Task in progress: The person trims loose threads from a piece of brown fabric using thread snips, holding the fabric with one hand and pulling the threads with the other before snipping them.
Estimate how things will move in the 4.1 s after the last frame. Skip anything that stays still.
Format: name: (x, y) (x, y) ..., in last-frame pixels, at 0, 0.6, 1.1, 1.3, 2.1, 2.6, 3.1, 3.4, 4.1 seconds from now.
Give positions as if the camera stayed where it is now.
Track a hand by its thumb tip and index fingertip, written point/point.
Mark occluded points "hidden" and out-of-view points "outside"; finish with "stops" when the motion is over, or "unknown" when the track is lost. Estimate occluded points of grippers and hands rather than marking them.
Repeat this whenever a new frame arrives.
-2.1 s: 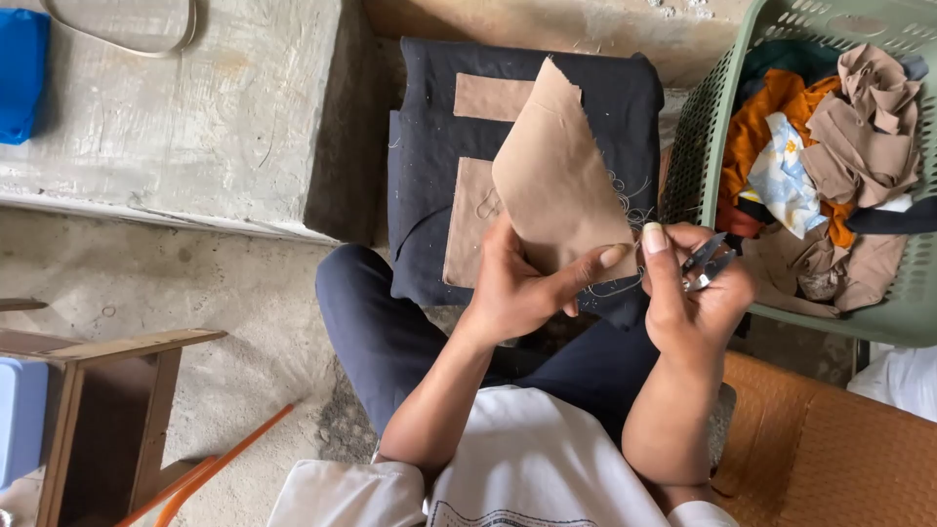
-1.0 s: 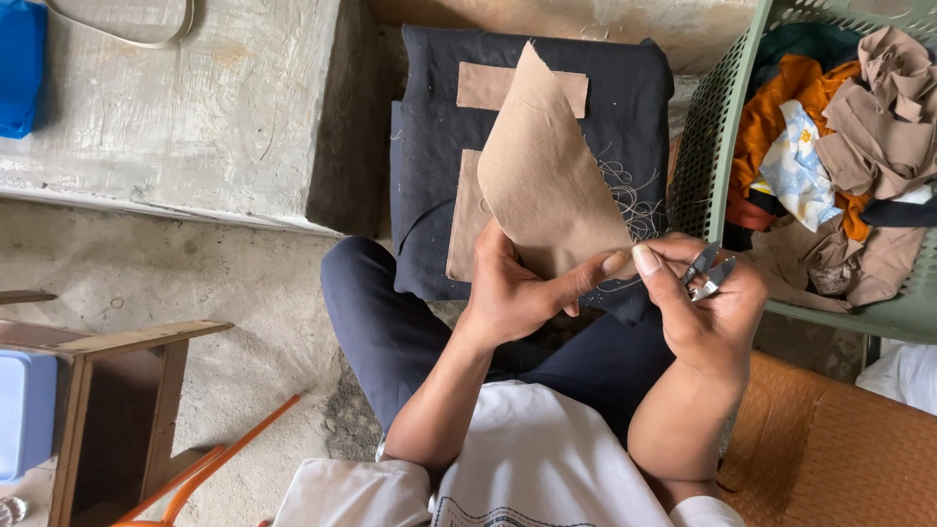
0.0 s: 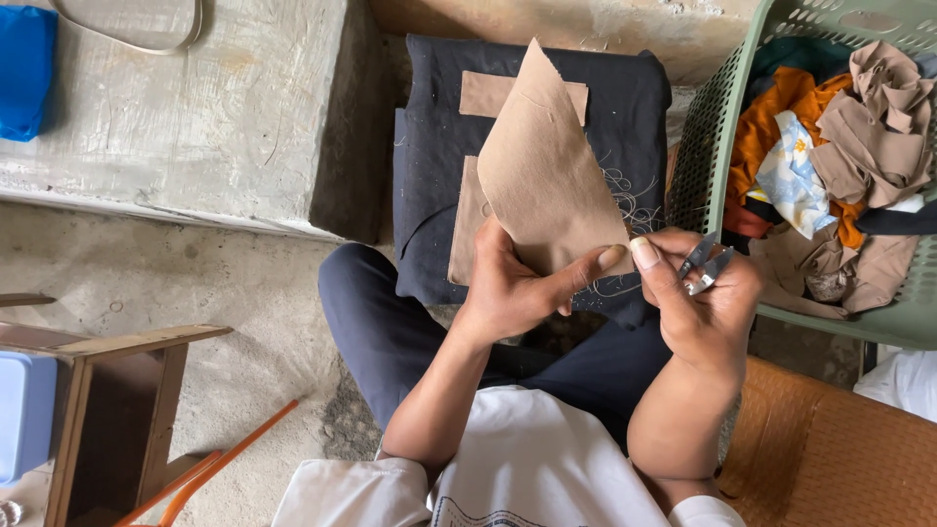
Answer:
brown fabric piece with frayed edge: (545, 170) (547, 174) (558, 182) (557, 185) (552, 181) (565, 187) (571, 190) (574, 190) (564, 185)
metal thread snips: (704, 265) (748, 267) (710, 265) (707, 265) (711, 261) (712, 263) (717, 263) (719, 264) (709, 268)
left hand: (605, 265)/(584, 230) (608, 260)/(588, 227) (607, 269)/(583, 225) (605, 272)/(581, 226) (600, 263)/(581, 221) (606, 269)/(587, 227) (605, 263)/(582, 212) stops
right hand: (640, 254)/(637, 249) (692, 244)/(681, 233) (648, 261)/(640, 250) (641, 258)/(638, 253) (653, 257)/(646, 241) (644, 254)/(643, 243) (651, 253)/(648, 245) (655, 255)/(653, 244) (644, 257)/(644, 244)

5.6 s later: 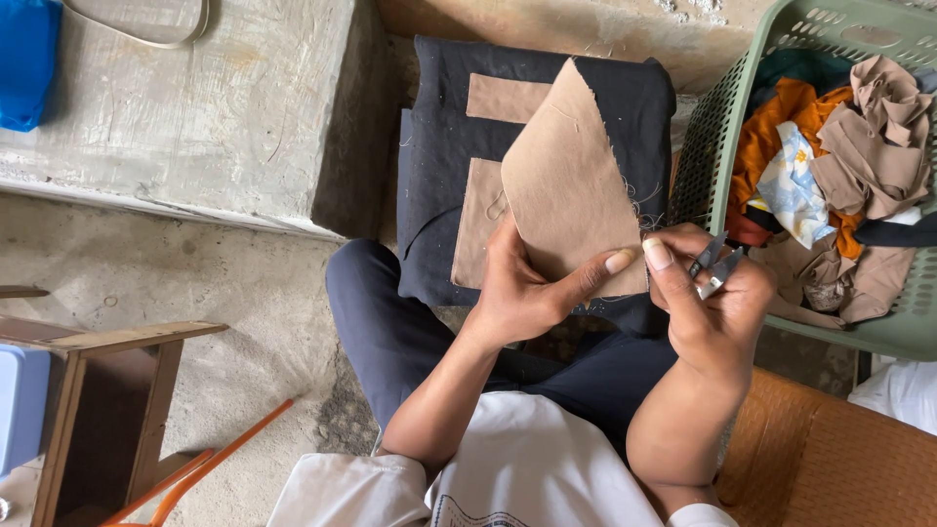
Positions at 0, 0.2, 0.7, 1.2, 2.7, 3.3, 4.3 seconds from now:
brown fabric piece with frayed edge: (571, 186) (570, 186) (567, 184) (577, 186) (568, 181) (561, 178) (545, 175)
metal thread snips: (714, 266) (717, 266) (758, 255) (715, 268) (713, 259) (739, 255) (746, 250)
left hand: (617, 267)/(586, 212) (616, 265)/(586, 214) (614, 268)/(584, 211) (620, 274)/(593, 220) (608, 248)/(580, 222) (602, 242)/(574, 226) (588, 232)/(562, 215)
right hand: (653, 253)/(646, 245) (653, 253)/(647, 250) (691, 240)/(701, 220) (651, 253)/(647, 253) (651, 248)/(644, 242) (678, 243)/(667, 235) (676, 242)/(680, 213)

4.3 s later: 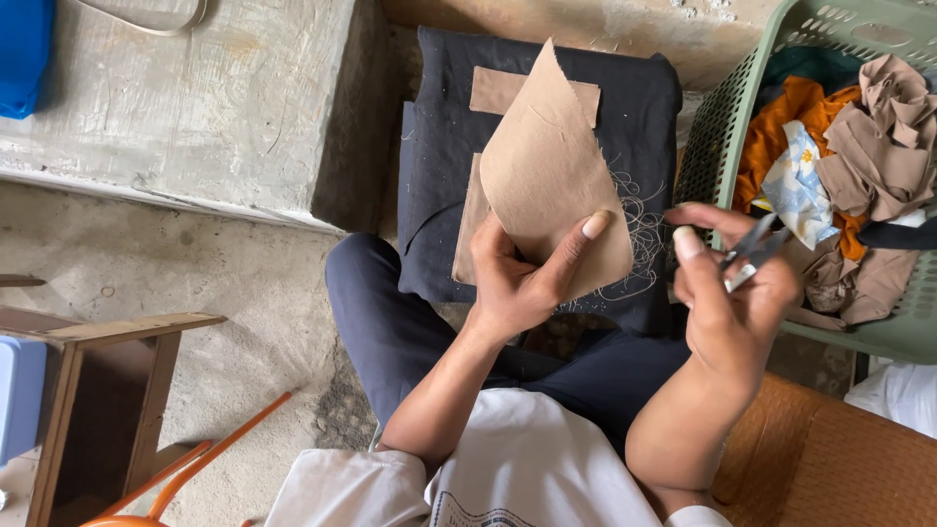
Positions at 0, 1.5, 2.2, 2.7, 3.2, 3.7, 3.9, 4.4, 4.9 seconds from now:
brown fabric piece with frayed edge: (552, 173) (586, 187) (580, 187) (567, 181) (553, 178) (548, 175) (545, 175) (567, 181) (567, 185)
metal thread snips: (753, 252) (720, 259) (716, 259) (748, 254) (761, 245) (717, 256) (724, 249) (693, 278) (703, 297)
left hand: (595, 231)/(569, 213) (619, 250)/(595, 236) (615, 249)/(596, 224) (604, 237)/(588, 219) (594, 231)/(574, 207) (602, 223)/(571, 216) (599, 220)/(570, 213) (618, 235)/(586, 226) (611, 231)/(582, 215)
right hand: (682, 242)/(686, 213) (657, 243)/(651, 238) (649, 247)/(647, 241) (686, 236)/(676, 226) (696, 236)/(697, 217) (652, 249)/(653, 254) (660, 245)/(671, 241) (620, 287)/(637, 264) (626, 290)/(639, 282)

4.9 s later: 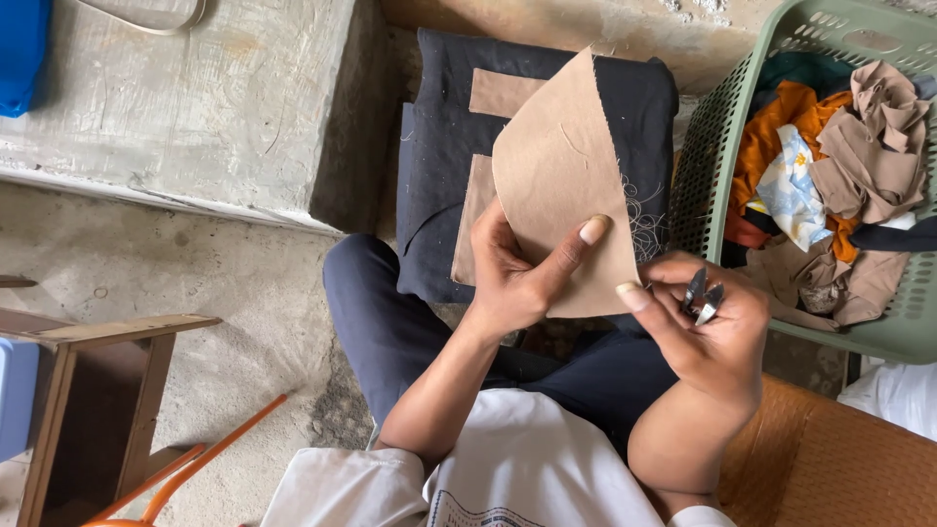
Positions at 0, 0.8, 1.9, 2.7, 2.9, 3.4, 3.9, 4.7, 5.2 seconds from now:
brown fabric piece with frayed edge: (567, 184) (595, 199) (581, 198) (574, 205) (568, 202) (593, 217) (593, 220) (596, 223) (604, 227)
metal thread snips: (701, 297) (726, 257) (723, 253) (798, 251) (852, 249) (719, 249) (748, 251) (716, 245) (730, 246)
left hand: (611, 231)/(582, 215) (626, 250)/(606, 224) (610, 241)/(598, 213) (598, 234)/(593, 227) (595, 233)/(590, 223) (615, 247)/(607, 245) (614, 240)/(612, 239) (616, 246)/(613, 250) (619, 248)/(617, 258)
right hand: (625, 290)/(638, 282) (660, 232)/(659, 242) (659, 237)/(656, 222) (742, 214)/(738, 211) (799, 205)/(791, 210) (651, 226)/(650, 225) (690, 218)/(683, 217) (652, 226)/(653, 217) (665, 218)/(659, 229)

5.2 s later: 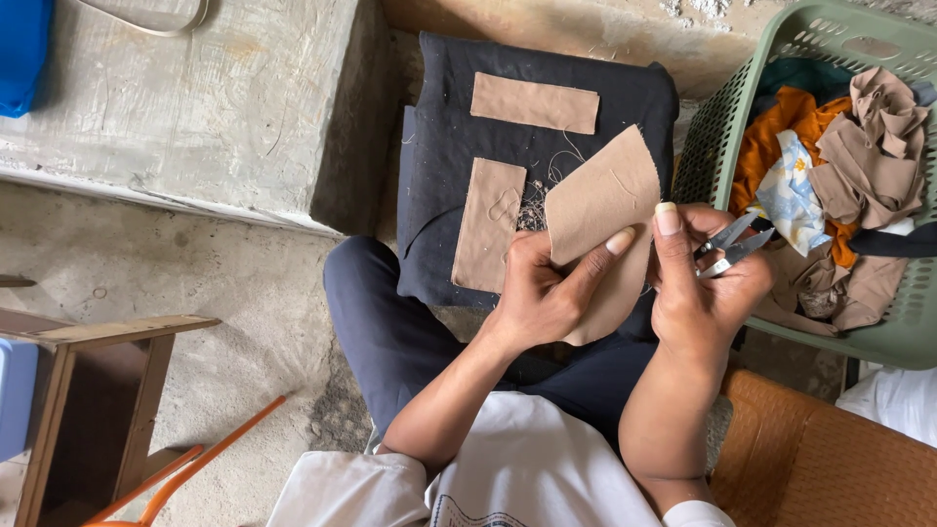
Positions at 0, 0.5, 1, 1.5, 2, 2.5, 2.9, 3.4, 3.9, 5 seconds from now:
brown fabric piece with frayed edge: (605, 227) (583, 217) (572, 214) (594, 220) (581, 213) (572, 212) (542, 196) (558, 208) (583, 217) (576, 212)
metal thread snips: (731, 246) (780, 245) (784, 234) (719, 245) (710, 258) (725, 251) (846, 242) (766, 242) (706, 244) (751, 245)
left hand: (619, 247)/(617, 258) (602, 234)/(607, 237) (592, 228)/(594, 232) (614, 244)/(602, 267) (603, 223)/(589, 245) (597, 221)/(589, 243) (567, 207)/(557, 234) (585, 214)/(573, 239) (610, 226)/(599, 237) (600, 222)/(579, 257)
right hand: (666, 218)/(660, 229) (720, 208)/(715, 209) (703, 206)/(733, 180) (643, 224)/(650, 223) (638, 242)/(645, 230) (659, 226)/(653, 232) (793, 199)/(783, 205) (703, 209)/(698, 193) (640, 212)/(639, 221) (688, 221)/(686, 204)

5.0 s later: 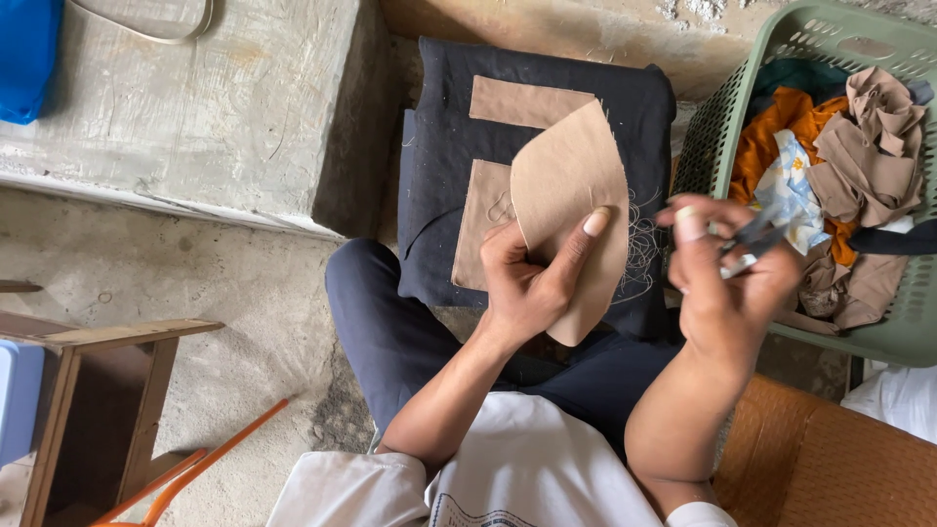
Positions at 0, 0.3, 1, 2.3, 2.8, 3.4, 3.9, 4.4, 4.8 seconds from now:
brown fabric piece with frayed edge: (574, 212) (582, 211) (587, 231) (541, 208) (514, 199) (522, 190) (573, 227) (548, 217) (555, 232)
metal thread snips: (750, 244) (698, 265) (716, 262) (693, 258) (665, 275) (686, 264) (699, 235) (690, 260) (711, 252)
left hand: (599, 222)/(577, 257) (605, 235)/(585, 246) (607, 238)/(587, 231) (572, 203)/(551, 216) (522, 168)/(508, 185) (531, 164)/(517, 178) (477, 174)/(580, 180) (598, 264)/(569, 229) (581, 292)/(569, 249)
right hand: (686, 221)/(685, 204) (621, 257)/(640, 255) (647, 240)/(649, 243) (647, 267)/(626, 213) (614, 292)/(611, 296) (626, 276)/(627, 276) (637, 219)/(626, 220) (620, 260)/(622, 262) (647, 252)/(649, 256)

